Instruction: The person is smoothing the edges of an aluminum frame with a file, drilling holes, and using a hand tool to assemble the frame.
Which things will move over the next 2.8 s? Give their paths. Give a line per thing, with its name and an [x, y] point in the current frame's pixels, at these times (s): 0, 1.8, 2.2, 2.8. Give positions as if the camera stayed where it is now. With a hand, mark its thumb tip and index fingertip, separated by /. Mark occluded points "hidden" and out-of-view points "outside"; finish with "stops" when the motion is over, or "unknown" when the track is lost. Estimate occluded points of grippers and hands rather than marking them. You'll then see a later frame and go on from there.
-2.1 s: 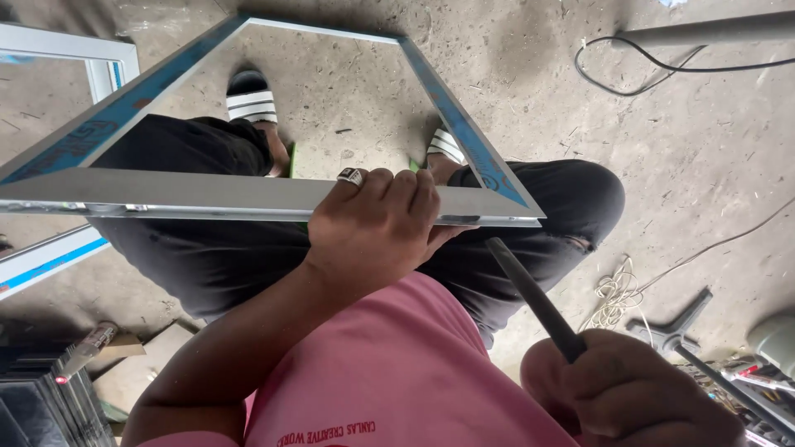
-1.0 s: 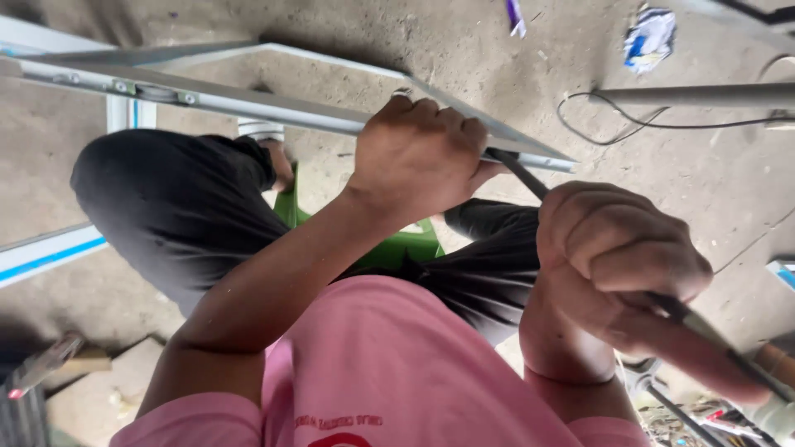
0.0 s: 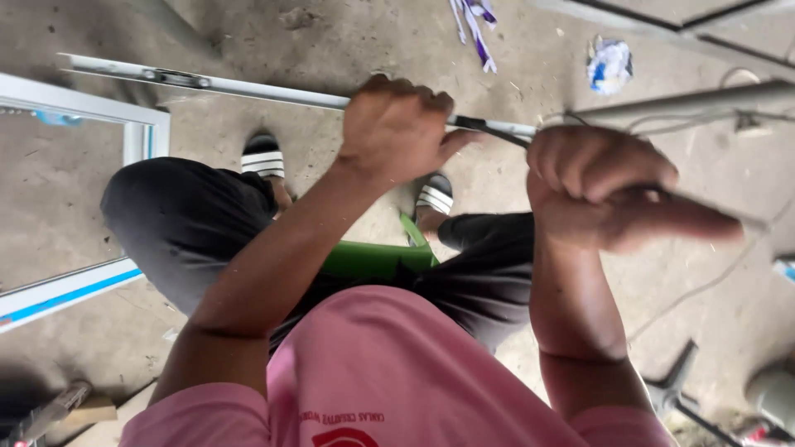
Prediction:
white aluminum window sash frame: [304, 97] [296, 159] [299, 153] [302, 150]
long metal hand file: [559, 159] [501, 193] [545, 249] [511, 191]
left hand: [493, 139]/[424, 124] [457, 179]/[417, 157] [434, 152]/[416, 156] [459, 162]/[425, 141]
right hand: [723, 238]/[599, 198] [561, 263]/[572, 282] [622, 347]/[632, 350] [555, 263]/[578, 285]

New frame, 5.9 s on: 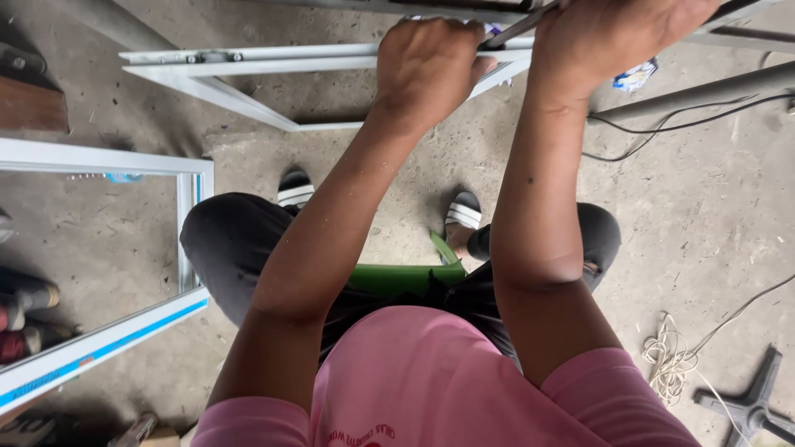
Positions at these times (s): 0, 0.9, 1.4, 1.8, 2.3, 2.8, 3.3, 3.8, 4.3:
long metal hand file: [528, 22] [532, 31] [516, 22] [520, 23] [497, 16] [531, 13] [540, 17] [535, 18] [542, 13]

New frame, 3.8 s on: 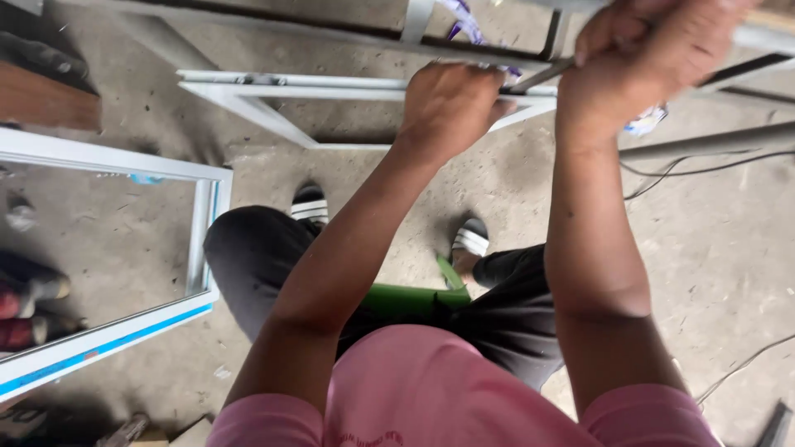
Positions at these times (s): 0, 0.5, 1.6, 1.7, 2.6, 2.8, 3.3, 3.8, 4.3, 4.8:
white aluminum window sash frame: [370, 91] [376, 86] [364, 87] [367, 90] [360, 92] [359, 92] [360, 88] [374, 89] [386, 109] [380, 153]
long metal hand file: [553, 72] [560, 67] [543, 70] [548, 72] [525, 75] [523, 79] [506, 92] [493, 97] [608, 106] [685, 158]
left hand: [508, 109]/[490, 94] [518, 104]/[496, 85] [510, 105]/[488, 90] [508, 105]/[487, 91] [508, 109]/[490, 88] [510, 108]/[489, 81] [458, 89]/[462, 86] [450, 110]/[456, 100] [450, 131]/[460, 133] [462, 163]/[444, 155]
right hand: outside/[653, 32] [710, 1]/[649, 43] [680, 17]/[637, 36] [711, 16]/[628, 54] outside/[602, 23] [658, 12]/[590, 28] outside/[530, 55] [497, 28]/[500, 54] [733, 90]/[727, 98] outside/[733, 152]

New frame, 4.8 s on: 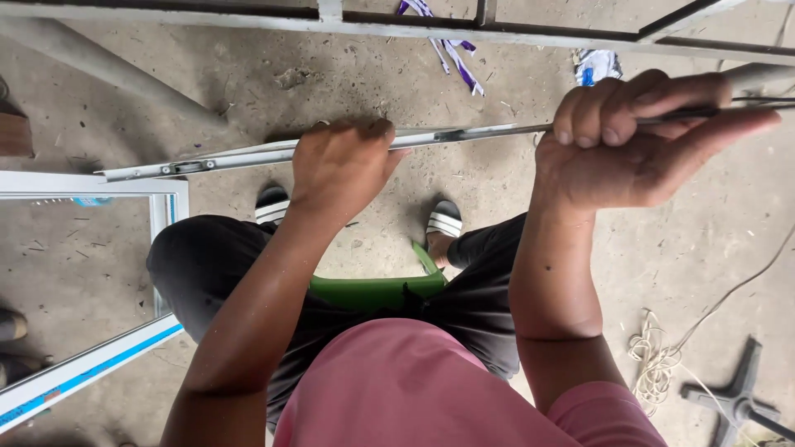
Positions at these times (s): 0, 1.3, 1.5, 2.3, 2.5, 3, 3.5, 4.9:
white aluminum window sash frame: [317, 149] [301, 71] stops
long metal hand file: [596, 122] [509, 194] [502, 159] [446, 179] [433, 172] [448, 180] [477, 233] [409, 209]
left hand: [400, 150]/[380, 144] [294, 125]/[295, 109] [294, 148]/[267, 102] [261, 133]/[290, 103] [259, 134]/[237, 82] [236, 209]/[235, 199] [421, 192]/[432, 171] [378, 215]/[390, 201]
right hand: [745, 142]/[639, 111] [530, 139]/[499, 170] [508, 141]/[472, 156] [442, 155]/[456, 125] [437, 143]/[467, 112] [435, 153]/[439, 135] [463, 201]/[456, 187] [395, 216]/[393, 224]

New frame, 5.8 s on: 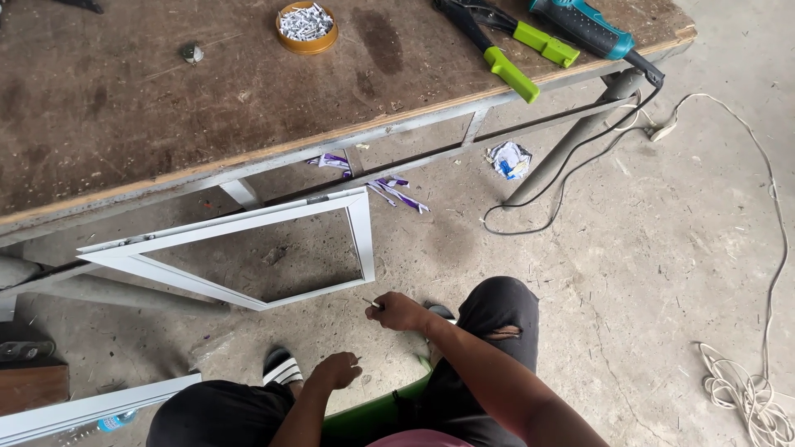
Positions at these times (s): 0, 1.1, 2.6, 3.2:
left hand: [360, 369]/[355, 362] [359, 374]/[353, 375] [358, 374]/[353, 373] [326, 306]/[323, 294]
right hand: [366, 310]/[376, 322] [366, 313]/[384, 321] [365, 316]/[382, 323] [368, 294]/[377, 311]

